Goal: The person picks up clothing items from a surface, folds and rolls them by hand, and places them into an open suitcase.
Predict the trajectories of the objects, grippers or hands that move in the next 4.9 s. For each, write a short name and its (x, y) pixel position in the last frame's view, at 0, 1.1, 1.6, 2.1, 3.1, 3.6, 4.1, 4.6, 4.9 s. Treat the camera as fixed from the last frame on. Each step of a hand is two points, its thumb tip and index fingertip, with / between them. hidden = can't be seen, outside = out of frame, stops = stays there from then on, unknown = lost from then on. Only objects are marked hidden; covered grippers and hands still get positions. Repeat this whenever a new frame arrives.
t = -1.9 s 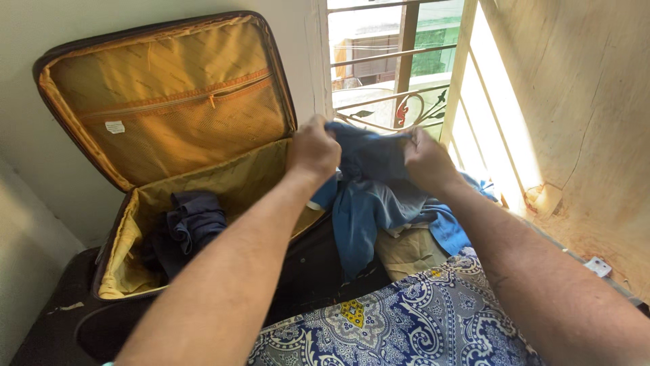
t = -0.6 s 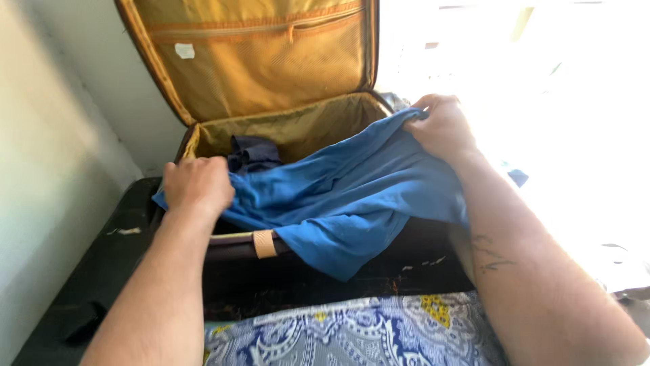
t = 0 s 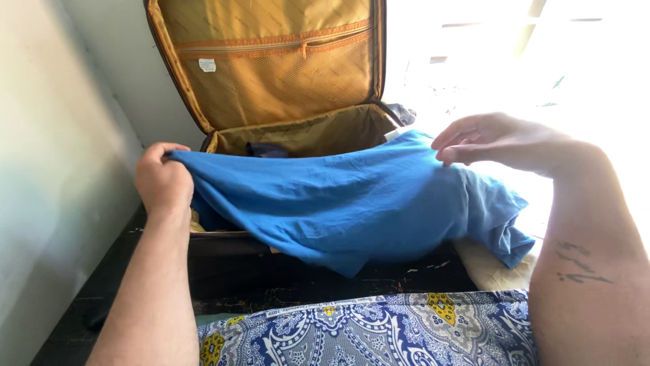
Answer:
blue t-shirt: (350, 198) (348, 141) (354, 154) (362, 159) (355, 201) (345, 203) (340, 214) (327, 189) (297, 197)
left hand: (169, 159)/(184, 150) (177, 111)/(175, 109) (179, 125)/(184, 133) (169, 126)/(186, 126) (266, 130)/(276, 139) (314, 147)/(329, 162) (333, 148)/(330, 176) (225, 119)/(247, 120) (158, 117)/(183, 120)
right hand: (447, 156)/(436, 148) (559, 36)/(558, 34) (514, 60)/(528, 65) (539, 70)/(513, 68) (428, 89)/(428, 85) (349, 145)/(350, 151) (332, 164)/(326, 153) (366, 143)/(359, 136) (345, 178)/(337, 155)

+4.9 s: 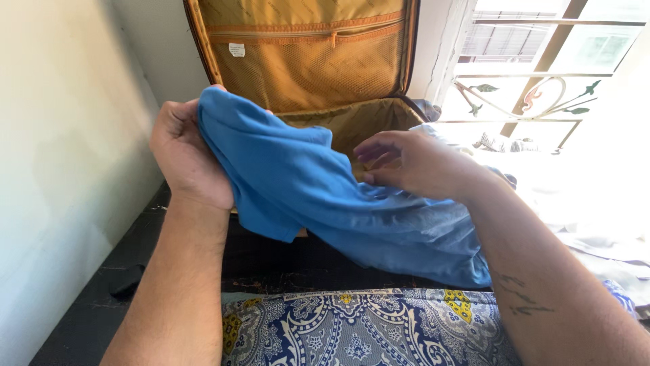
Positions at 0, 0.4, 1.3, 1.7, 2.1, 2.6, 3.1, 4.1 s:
blue t-shirt: (320, 188) (314, 202) (355, 164) (336, 122) (308, 168) (340, 200) (347, 213) (345, 219)
left hand: (190, 99)/(214, 104) (189, 105)/(215, 125) (256, 107)/(258, 109) outside (212, 25)/(212, 34) (282, 150)/(275, 134) (270, 152)/(272, 154) (258, 141)/(254, 145)
right hand: (368, 173)/(360, 149) (341, 203)/(326, 169) (413, 59)/(416, 55) outside (357, 11)/(370, 11) (382, 96)/(369, 104) (412, 91)/(401, 99) (411, 107)/(403, 111)

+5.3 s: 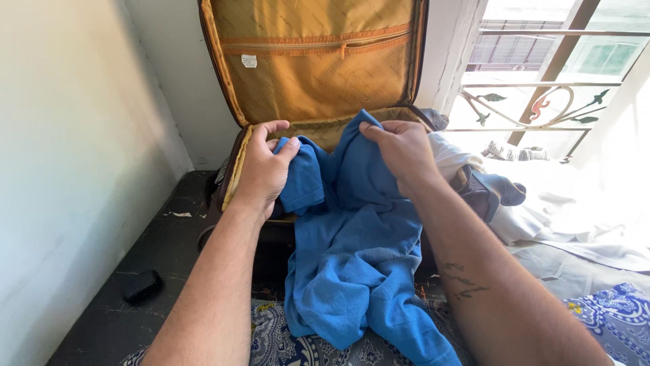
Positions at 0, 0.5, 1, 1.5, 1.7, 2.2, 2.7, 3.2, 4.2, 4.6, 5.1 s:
blue t-shirt: (355, 234) (350, 238) (350, 235) (355, 202) (354, 215) (355, 196) (353, 216) (351, 217) (344, 202) (345, 202) (342, 193)
left hand: (297, 141)/(288, 127) (300, 118)/(320, 133) (335, 142)/(347, 134) (312, 114)/(328, 116) (309, 124)/(321, 129) (306, 133)/(306, 103) (287, 127)/(299, 126) (309, 140)/(320, 142) (302, 142)/(324, 142) (288, 121)/(312, 133) (298, 132)/(289, 117)
right hand: (362, 126)/(360, 133) (354, 120)/(340, 136) (366, 113)/(359, 119) (398, 83)/(381, 99) (376, 109)/(364, 115) (390, 117)/(386, 82) (383, 115)/(382, 124) (380, 124)/(372, 111) (364, 134)/(358, 124) (364, 142)/(365, 125) (395, 101)/(347, 129)

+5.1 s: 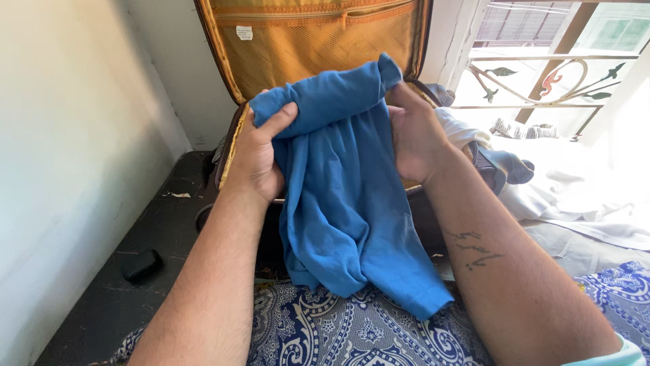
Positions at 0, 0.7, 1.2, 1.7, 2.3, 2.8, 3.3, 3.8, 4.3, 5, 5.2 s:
blue t-shirt: (340, 173) (342, 166) (339, 156) (342, 156) (338, 157) (334, 148) (332, 147) (329, 141) (321, 128) (320, 118) (322, 115)
left hand: (293, 107)/(284, 93) (290, 101)/(309, 112) (305, 127)/(293, 95) (313, 136)/(296, 90) (297, 118)/(310, 126) (303, 126)/(289, 105) (307, 135)/(286, 88) (279, 106)/(306, 119) (288, 119)/(295, 112) (286, 126)/(291, 117) (274, 120)/(289, 125)
right hand: (396, 72)/(346, 104) (361, 116)/(356, 105) (375, 103)/(350, 112) (376, 89)/(352, 100) (367, 123)/(362, 104) (372, 105)/(353, 109) (376, 92)/(357, 106) (368, 130)/(364, 101) (372, 123)/(345, 110) (357, 127)/(359, 99) (346, 142)/(353, 107)

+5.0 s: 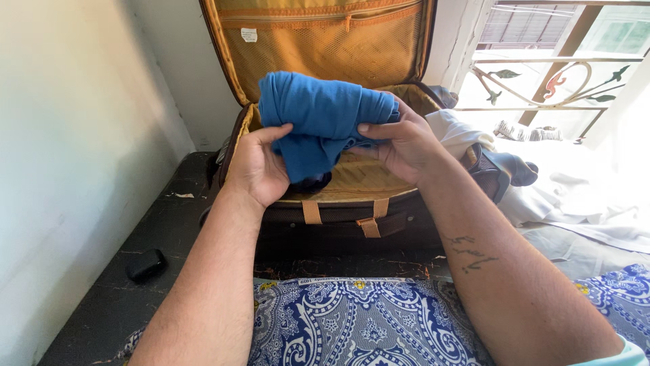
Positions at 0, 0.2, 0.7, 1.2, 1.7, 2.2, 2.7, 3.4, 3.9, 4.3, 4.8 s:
blue t-shirt: (323, 117) (325, 114) (304, 128) (345, 127) (354, 138) (348, 141) (343, 139) (349, 140) (356, 141) stops
left hand: (290, 125)/(294, 116) (278, 119)/(292, 124) (308, 127)/(294, 110) (332, 170)/(333, 153) (339, 180)/(342, 150) (336, 191)/(343, 170) (328, 191)/(332, 183) (372, 203)/(370, 190) unknown
right hand: (361, 126)/(362, 98) (349, 141)/(356, 106) (329, 180)/(323, 139) (341, 185)/(337, 159) (350, 186)/(350, 141) (352, 180)/(337, 144) (343, 184)/(332, 159) (448, 225)/(309, 99) (426, 354)/(262, 32) (333, 306)/(237, 63) (323, 187)/(317, 123)

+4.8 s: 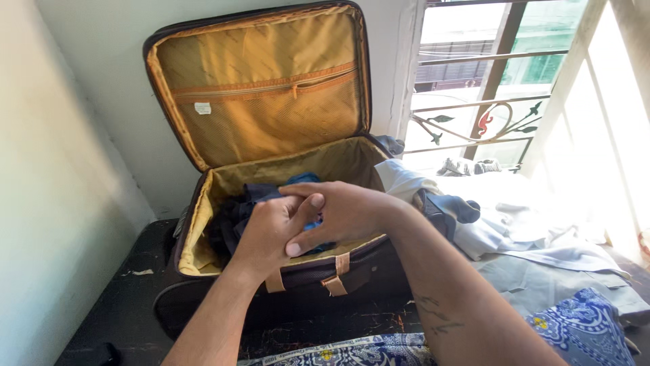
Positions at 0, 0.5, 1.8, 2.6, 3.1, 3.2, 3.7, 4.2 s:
white polo shirt: (503, 213) (503, 213) (507, 215) (578, 184) (552, 131) (525, 123) (388, 158) (291, 225)
left hand: (322, 200)/(310, 226) (325, 246)/(323, 253) (467, 193)/(459, 185) (490, 172)/(481, 165) outside outside outside (138, 127)/(128, 140)
right hand: (288, 258)/(280, 187) (317, 289)/(304, 231) (536, 204)/(519, 186) outside outside outside/(643, 32) outside (391, 124)/(395, 127)

